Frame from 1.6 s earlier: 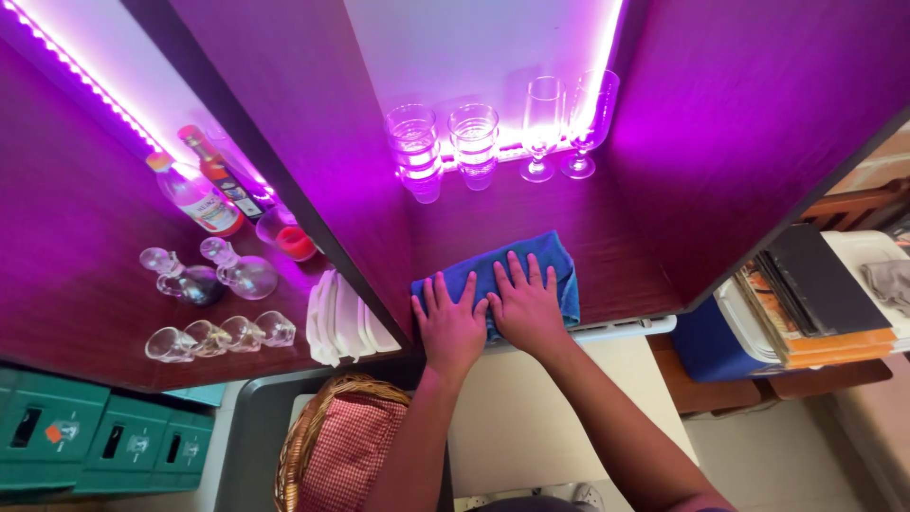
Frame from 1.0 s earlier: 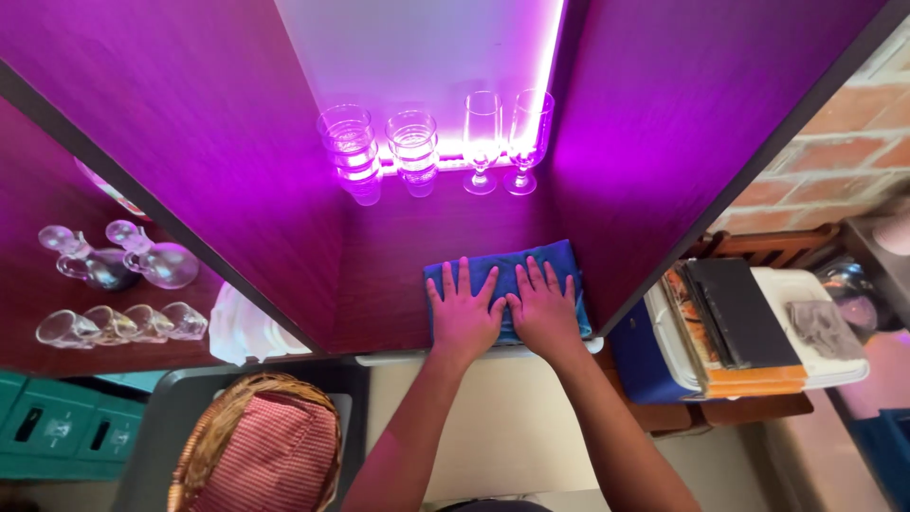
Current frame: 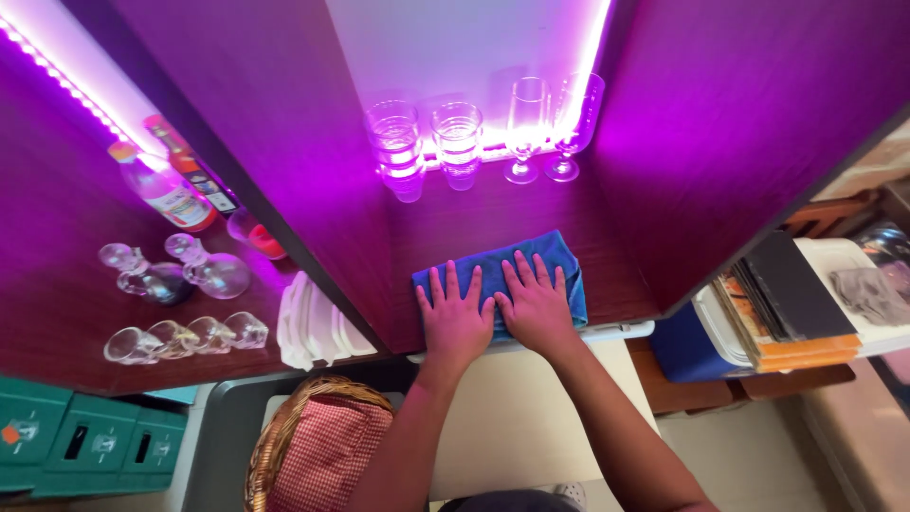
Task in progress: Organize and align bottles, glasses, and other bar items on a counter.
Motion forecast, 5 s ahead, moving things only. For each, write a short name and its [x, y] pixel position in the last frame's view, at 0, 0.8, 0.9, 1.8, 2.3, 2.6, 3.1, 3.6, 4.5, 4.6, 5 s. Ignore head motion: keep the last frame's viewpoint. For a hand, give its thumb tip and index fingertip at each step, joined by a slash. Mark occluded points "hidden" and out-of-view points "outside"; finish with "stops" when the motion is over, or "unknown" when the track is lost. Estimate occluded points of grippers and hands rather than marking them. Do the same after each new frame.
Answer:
blue cleaning cloth: [500, 289] [552, 279] [551, 274] [548, 272] [549, 294] [550, 295] [549, 275] [547, 265] [546, 290] [540, 292] [511, 299]
left hand: [493, 301]/[476, 267] [545, 290]/[527, 255] [544, 285]/[527, 249] [542, 286]/[525, 251] [542, 317]/[523, 280] [541, 317]/[523, 280] [540, 290]/[524, 253] [538, 278]/[523, 242] [531, 308]/[519, 270] [526, 311]/[514, 273] [494, 318]/[483, 280]
right hand: [499, 295]/[508, 261] [549, 287]/[559, 250] [548, 281]/[559, 245] [547, 281]/[558, 246] [548, 310]/[560, 272] [548, 310]/[559, 274] [546, 285]/[557, 250] [543, 276]/[554, 239] [540, 303]/[556, 265] [535, 306]/[551, 268] [503, 312]/[521, 274]

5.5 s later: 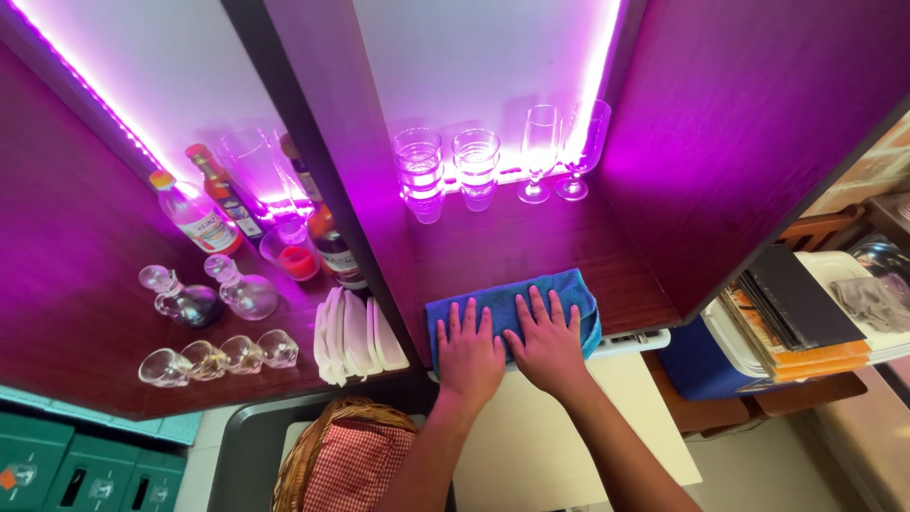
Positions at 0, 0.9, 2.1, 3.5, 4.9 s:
blue cleaning cloth: [513, 320] [507, 287] [520, 317] [512, 280] [580, 312]
left hand: [500, 340]/[485, 307] [497, 297]/[482, 265] [509, 336]/[492, 302] [503, 292]/[486, 262] [616, 300]/[612, 283]
right hand: [509, 333]/[523, 297] [504, 298]/[516, 264] [521, 337]/[532, 297] [510, 296]/[522, 260] [652, 303]/[646, 286]

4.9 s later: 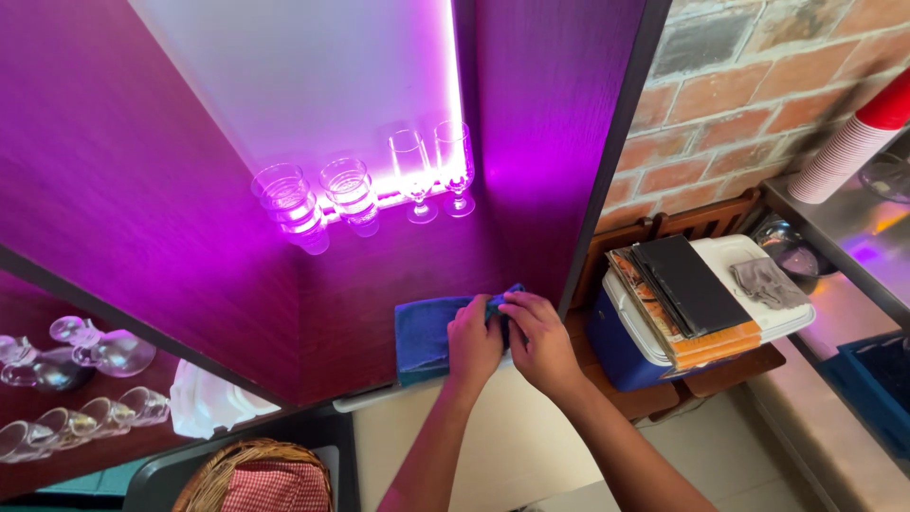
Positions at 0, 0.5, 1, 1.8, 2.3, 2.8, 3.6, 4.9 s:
blue cleaning cloth: [452, 334] [512, 264] [536, 259] [528, 224] [522, 218] [532, 227] [515, 235] [518, 227]
left hand: [495, 316]/[491, 299] [533, 290]/[534, 284] [567, 274]/[549, 254] [566, 229]/[559, 199] [572, 246]/[564, 213] [561, 240]/[558, 208] [543, 248]/[543, 221] [555, 218]/[545, 194]
right hand: [510, 321]/[502, 305] [559, 299]/[547, 279] [573, 295]/[574, 263] [573, 273]/[582, 224] [572, 281]/[572, 235] [571, 288]/[556, 245] [568, 282]/[558, 245] [576, 290]/[574, 246]

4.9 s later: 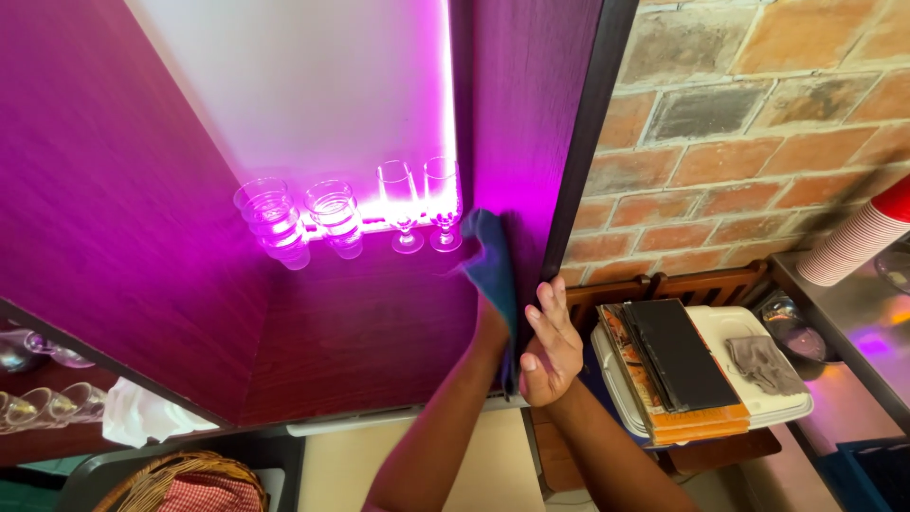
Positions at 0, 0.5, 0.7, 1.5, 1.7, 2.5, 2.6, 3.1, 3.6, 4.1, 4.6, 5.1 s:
blue cleaning cloth: [492, 274] [526, 266] [513, 285] [515, 288] [511, 274] [491, 294] [485, 301] [461, 351] [355, 393] [345, 387] [248, 403] [202, 381]
left hand: [530, 271]/[524, 244] [553, 273]/[521, 221] [539, 295]/[520, 252] [544, 306]/[527, 258] [542, 290]/[525, 246] [509, 300]/[508, 290] [508, 308]/[505, 304] [460, 364]/[465, 327] [354, 412]/[370, 365] [296, 439]/[288, 395] [169, 444]/[154, 416] [133, 417]/[116, 371]
right hand: [529, 355]/[532, 307] [536, 365]/[556, 280] [525, 372]/[552, 296] [523, 365]/[541, 298] [522, 356]/[536, 300] [523, 365]/[530, 306] [515, 367]/[517, 324] [468, 404]/[470, 337] [347, 423]/[367, 377] [351, 400]/[366, 366] [258, 413]/[266, 376] [209, 390]/[215, 351]

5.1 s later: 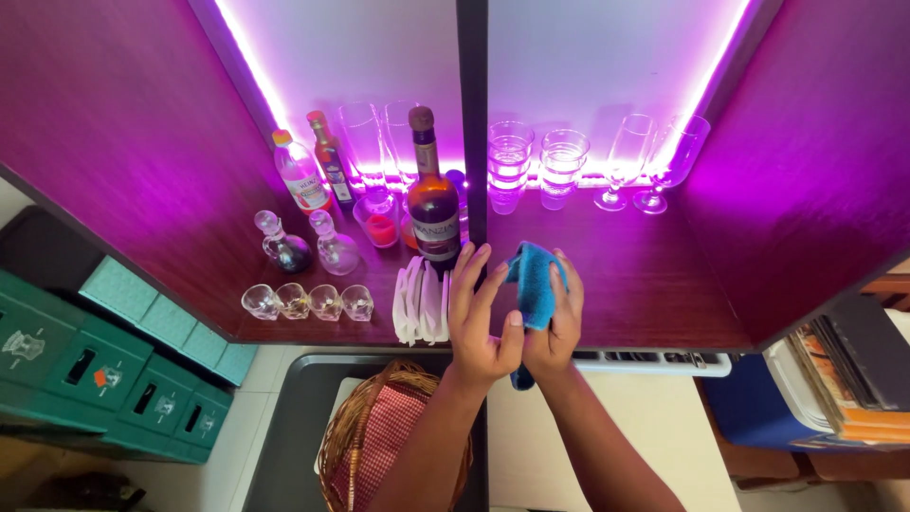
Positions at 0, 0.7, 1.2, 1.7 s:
blue cleaning cloth: [535, 290] [500, 263] [501, 247] [502, 249]
left hand: [514, 308]/[503, 266] [514, 299]/[477, 247] [512, 301]/[479, 248] [511, 306]/[481, 252]
right hand: [537, 300]/[552, 264] [491, 259]/[490, 219] [498, 248]/[492, 204] [497, 252]/[492, 208]

